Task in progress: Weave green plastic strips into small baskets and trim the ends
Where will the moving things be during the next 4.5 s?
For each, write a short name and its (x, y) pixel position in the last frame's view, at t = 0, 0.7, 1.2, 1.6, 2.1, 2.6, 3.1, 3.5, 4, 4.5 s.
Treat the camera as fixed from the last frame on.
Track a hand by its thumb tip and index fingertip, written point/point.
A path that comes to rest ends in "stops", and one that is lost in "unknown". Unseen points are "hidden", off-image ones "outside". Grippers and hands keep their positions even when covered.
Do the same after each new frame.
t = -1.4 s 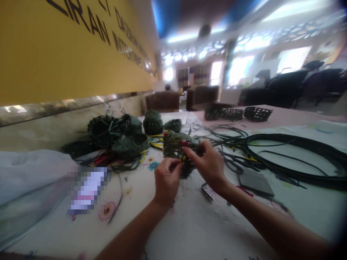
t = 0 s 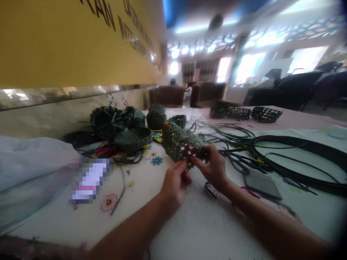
green woven hen-shaped basket with red details: (181, 143) (183, 143) (184, 143) (185, 144) (186, 142) (185, 144) (186, 143) (186, 144) (173, 159) (179, 146)
shallow green open-weave basket: (133, 139) (133, 139) (133, 139) (133, 139) (133, 139) (133, 137) (132, 123) (163, 109) (198, 113) (193, 129)
left hand: (187, 160)/(186, 164) (186, 162)/(188, 163) (185, 165)/(184, 164) (183, 162)/(182, 161) (185, 160)/(184, 160) (150, 146)/(148, 137) (132, 143)/(135, 146) (155, 122)/(156, 126) (184, 121)/(188, 119) (160, 117)/(157, 114)
right hand: (192, 155)/(202, 153) (192, 153)/(203, 150) (189, 153)/(201, 151) (189, 153)/(202, 152) (190, 153)/(202, 152) (189, 156)/(199, 153) (189, 156)/(197, 153) (189, 159)/(199, 157) (181, 176)/(184, 170) (185, 166)/(192, 159)

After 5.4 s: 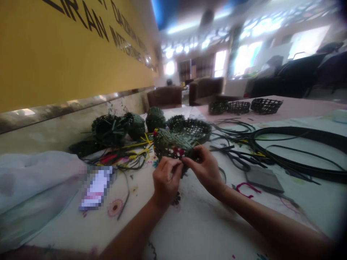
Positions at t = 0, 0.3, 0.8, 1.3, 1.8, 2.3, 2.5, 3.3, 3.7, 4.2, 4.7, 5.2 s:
green woven hen-shaped basket with red details: (173, 146) (177, 145) (179, 144) (179, 144) (175, 146) (175, 146) (175, 147) (177, 148) (179, 146) (178, 147) (181, 145) (174, 156)
left hand: (181, 165)/(182, 164) (182, 167)/(185, 167) (180, 166)/(180, 165) (180, 165)/(176, 163) (175, 168)/(176, 171) (178, 166)/(177, 163) (176, 166)/(179, 166) (179, 171)/(176, 171) (182, 168)/(180, 168) (180, 171)/(177, 171) (179, 163)/(178, 161) unknown
right hand: (183, 157)/(192, 153) (184, 157)/(193, 155) (184, 156)/(195, 156) (184, 158)/(194, 157) (180, 162)/(192, 161) (184, 158)/(194, 155) (183, 160)/(193, 155) (182, 162)/(192, 157) (185, 157)/(196, 156) (181, 161)/(192, 157) (183, 158)/(194, 151) (175, 184)/(175, 184)

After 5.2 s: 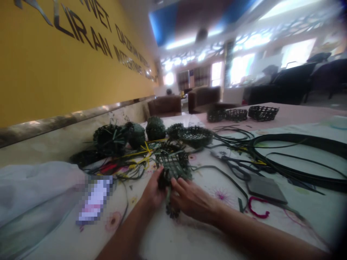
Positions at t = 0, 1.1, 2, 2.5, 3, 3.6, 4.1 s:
green woven hen-shaped basket with red details: (173, 165) (194, 168) (196, 161) (199, 165) (200, 165) (196, 162) (199, 164)
right hand: (174, 194)/(174, 195) (186, 183)/(179, 182) (183, 186)/(175, 184) (185, 188)/(174, 186) (187, 187)/(174, 185) (190, 187)/(183, 187) (194, 186)/(187, 189)

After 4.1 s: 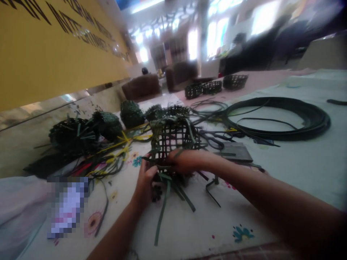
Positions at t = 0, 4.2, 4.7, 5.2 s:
green woven hen-shaped basket with red details: (173, 145) (170, 149) (170, 152) (171, 154)
left hand: (158, 166)/(156, 154) (158, 170)/(161, 165) (116, 156)/(113, 148) (119, 160)/(117, 153)
right hand: (171, 168)/(165, 173) (163, 167)/(172, 173) unknown

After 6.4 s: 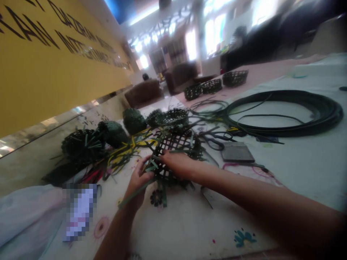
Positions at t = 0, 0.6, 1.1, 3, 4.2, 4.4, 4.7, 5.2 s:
green woven hen-shaped basket with red details: (175, 155) (182, 156) (184, 157) (188, 161) (186, 159) (186, 159) (186, 162) (184, 163)
left hand: (155, 172)/(152, 156) (161, 173)/(158, 159) (164, 177)/(161, 162) (164, 177)/(162, 162) (151, 162)/(162, 163) (163, 170)/(166, 169) (166, 177)/(167, 177) (161, 176)/(160, 177)

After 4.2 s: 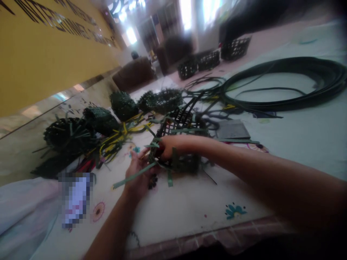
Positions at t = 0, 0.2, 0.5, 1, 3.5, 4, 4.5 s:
green woven hen-shaped basket with red details: (179, 142) (178, 141) (179, 144) (177, 146) (183, 154) (183, 150) (181, 151)
left hand: (140, 147)/(153, 148) (155, 154)/(158, 154) (158, 162)/(160, 161) (153, 160)/(152, 162) (157, 164)/(161, 162) (156, 164)/(160, 161) (161, 164)/(162, 164)

